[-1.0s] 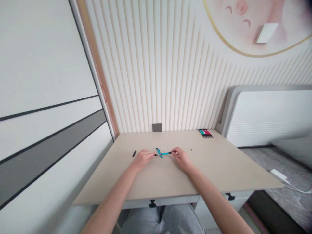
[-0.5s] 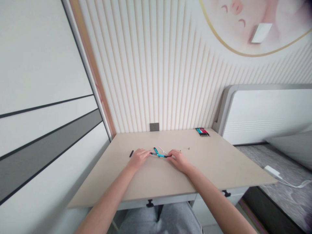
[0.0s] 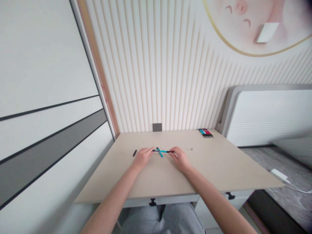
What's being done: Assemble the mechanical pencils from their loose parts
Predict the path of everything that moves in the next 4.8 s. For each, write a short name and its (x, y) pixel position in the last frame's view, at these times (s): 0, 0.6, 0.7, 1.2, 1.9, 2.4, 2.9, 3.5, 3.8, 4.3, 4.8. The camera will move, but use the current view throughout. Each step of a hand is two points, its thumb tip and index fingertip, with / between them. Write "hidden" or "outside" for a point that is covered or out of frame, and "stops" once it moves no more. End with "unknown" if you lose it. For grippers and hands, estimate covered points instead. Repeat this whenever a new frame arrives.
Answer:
right hand: (170, 153)/(169, 154) (171, 153)/(170, 153) (171, 153)/(170, 154) (170, 154)/(169, 154) (175, 152)/(174, 153) (175, 150)/(173, 150) (173, 151)/(172, 149) (173, 150)/(173, 154) (174, 150)/(174, 158) (173, 152)/(175, 163) (172, 153)/(171, 160)

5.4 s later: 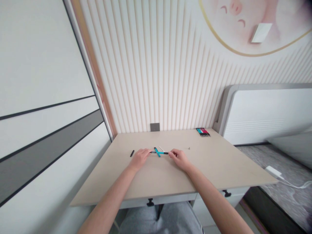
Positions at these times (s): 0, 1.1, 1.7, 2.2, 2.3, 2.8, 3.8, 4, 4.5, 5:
right hand: (169, 152)/(170, 158) (170, 151)/(169, 155) (172, 149)/(171, 158) (171, 150)/(169, 149) (171, 150)/(169, 150) (171, 150)/(170, 150) (171, 150)/(172, 157) (172, 149)/(171, 154) (171, 150)/(171, 155) (172, 150)/(170, 153)

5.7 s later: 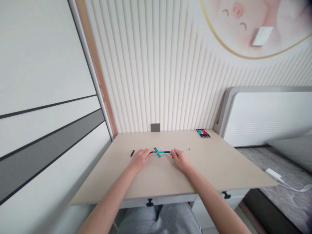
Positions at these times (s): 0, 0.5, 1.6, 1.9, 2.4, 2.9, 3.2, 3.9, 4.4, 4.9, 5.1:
teal pencil with black grip: (161, 152) (160, 152) (161, 152) (160, 150) (197, 136) stops
left hand: (151, 154)/(153, 152) (150, 152)/(151, 151) (150, 153)/(153, 148) (149, 151)/(150, 144) (151, 153)/(154, 152) (152, 151)/(155, 152) (152, 152)/(155, 153) (152, 155)/(156, 154) (156, 152)/(159, 152) (153, 154)/(154, 153) (151, 152)/(155, 151)
right hand: (172, 151)/(171, 158) (171, 152)/(170, 157) (169, 153)/(168, 155) (170, 152)/(169, 153) (201, 139)/(202, 142) (199, 138)/(202, 141) (201, 139)/(203, 141) (189, 137)/(189, 138) (164, 152)/(162, 154) (166, 153)/(165, 154) (166, 152)/(164, 152)

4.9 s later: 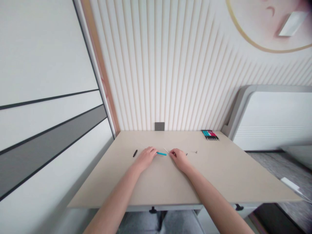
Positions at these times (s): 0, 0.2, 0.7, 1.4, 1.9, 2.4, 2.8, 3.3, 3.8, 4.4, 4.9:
teal pencil barrel: (160, 153) (160, 153) (161, 151) (161, 153) (155, 146) (156, 148) (156, 150) (156, 150) (158, 151) stops
right hand: (171, 154)/(169, 155) (171, 153)/(169, 153) (170, 148)/(168, 149) (168, 152)/(166, 150) (169, 152)/(167, 150) (174, 154)/(172, 156) (172, 156)/(172, 157) (175, 152)/(174, 154) (173, 153)/(172, 155) stops

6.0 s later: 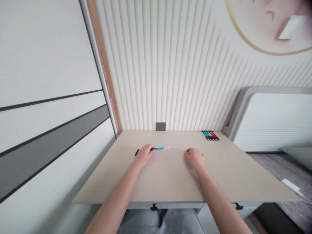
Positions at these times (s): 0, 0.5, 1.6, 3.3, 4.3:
black pencil grip: (137, 152) (137, 152) (137, 152) (133, 147) (181, 151)
small metal spring: (188, 152) (176, 149) (171, 152) hidden hidden
right hand: (188, 152)/(187, 152) (180, 149)/(176, 150) (173, 152)/(171, 149) (134, 150)/(134, 147) (180, 152)/(178, 151)

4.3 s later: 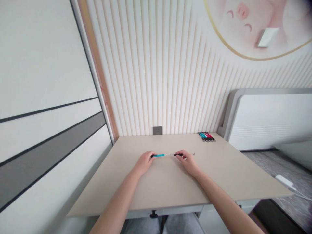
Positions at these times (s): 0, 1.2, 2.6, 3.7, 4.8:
teal pencil barrel: (158, 155) (165, 160) (164, 159) stops
black pencil grip: (178, 155) (175, 161) (174, 159) (175, 157) (172, 156)
left hand: (155, 158)/(156, 157) (162, 162)/(162, 161) (160, 161)/(158, 160) (159, 160)/(160, 160) (157, 159)/(158, 158)
right hand: (178, 156)/(175, 155) (175, 158)/(172, 157) (175, 159)/(173, 156) (176, 158)/(174, 158) (184, 154)/(182, 154)

